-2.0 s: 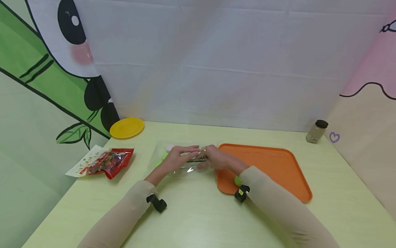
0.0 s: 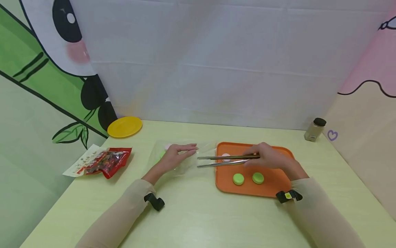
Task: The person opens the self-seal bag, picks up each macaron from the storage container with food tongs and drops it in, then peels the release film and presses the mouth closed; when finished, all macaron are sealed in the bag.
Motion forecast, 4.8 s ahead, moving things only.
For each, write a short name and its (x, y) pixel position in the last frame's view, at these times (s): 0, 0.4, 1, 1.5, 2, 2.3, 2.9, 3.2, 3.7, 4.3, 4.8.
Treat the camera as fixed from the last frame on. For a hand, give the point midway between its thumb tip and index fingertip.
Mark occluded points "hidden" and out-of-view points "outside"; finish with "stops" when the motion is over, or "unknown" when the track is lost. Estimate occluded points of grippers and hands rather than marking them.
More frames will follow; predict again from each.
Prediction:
metal food tongs: (229, 160) (250, 159) (257, 156) (255, 158) (255, 159) (255, 159) (247, 153) (237, 155) (224, 155) (208, 158) (199, 161)
pink macaron: (225, 156) (225, 156) (225, 156) (225, 156) (225, 156) (226, 157) (217, 150) (211, 154) (198, 157) hidden hidden
right hand: (237, 162) (257, 163) (264, 160) (261, 163) (259, 164) (259, 164) (253, 158) (245, 159) (233, 157) (218, 159) (207, 163)

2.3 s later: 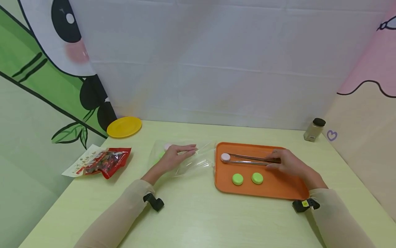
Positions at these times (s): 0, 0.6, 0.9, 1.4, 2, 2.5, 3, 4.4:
metal food tongs: (254, 159) (246, 154) (236, 155) (223, 155) (208, 158) (198, 161) (194, 165) (194, 164)
pink macaron: (225, 157) (217, 150) (210, 154) (198, 157) hidden hidden hidden (168, 177)
right hand: (258, 164) (252, 158) (244, 159) (232, 157) (217, 159) (206, 163) stops

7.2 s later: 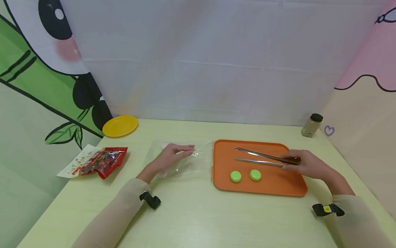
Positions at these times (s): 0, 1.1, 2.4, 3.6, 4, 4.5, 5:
metal food tongs: (268, 158) (285, 174) (273, 156) (222, 153) (210, 151) (205, 151) (202, 149)
green macaron: (256, 175) (256, 175) (241, 152) (194, 153) (190, 150) (185, 147) (180, 144)
right hand: (274, 164) (295, 176) (280, 162) (229, 156) (219, 155) (214, 157) (210, 157)

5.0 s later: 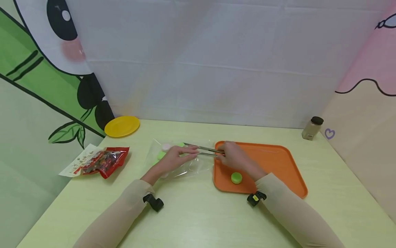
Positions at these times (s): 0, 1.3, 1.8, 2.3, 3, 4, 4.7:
metal food tongs: (204, 150) (201, 150) (201, 151) (206, 152) (242, 151) (267, 171) (266, 172)
right hand: (211, 158) (210, 157) (207, 158) (213, 159) (249, 158) (278, 173) (277, 175)

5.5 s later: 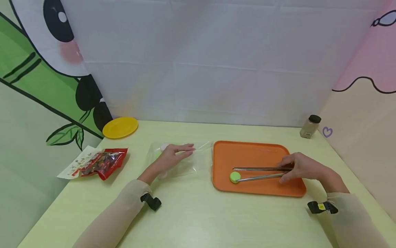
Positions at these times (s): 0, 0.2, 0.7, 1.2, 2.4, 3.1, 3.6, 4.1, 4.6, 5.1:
metal food tongs: (263, 173) (263, 174) (263, 172) (255, 156) (205, 157) (197, 158) (195, 158) (194, 158) (194, 158) (199, 157)
green macaron: (235, 177) (235, 176) (234, 175) (226, 154) hidden hidden hidden hidden hidden hidden
right hand: (271, 175) (270, 174) (269, 173) (261, 162) (214, 160) (208, 162) (202, 162) (201, 160) (201, 160) (207, 161)

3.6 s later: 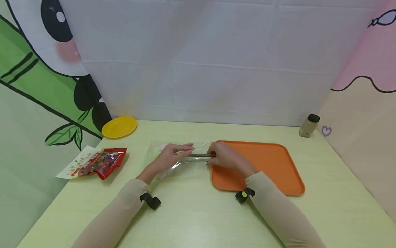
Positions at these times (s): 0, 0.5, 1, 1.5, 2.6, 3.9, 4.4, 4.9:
metal food tongs: (194, 158) (193, 157) (194, 157) (198, 156) (257, 148) (310, 167) (311, 175) (313, 183)
right hand: (202, 161) (200, 160) (200, 160) (206, 161) (262, 158) (305, 174) (304, 182) (305, 186)

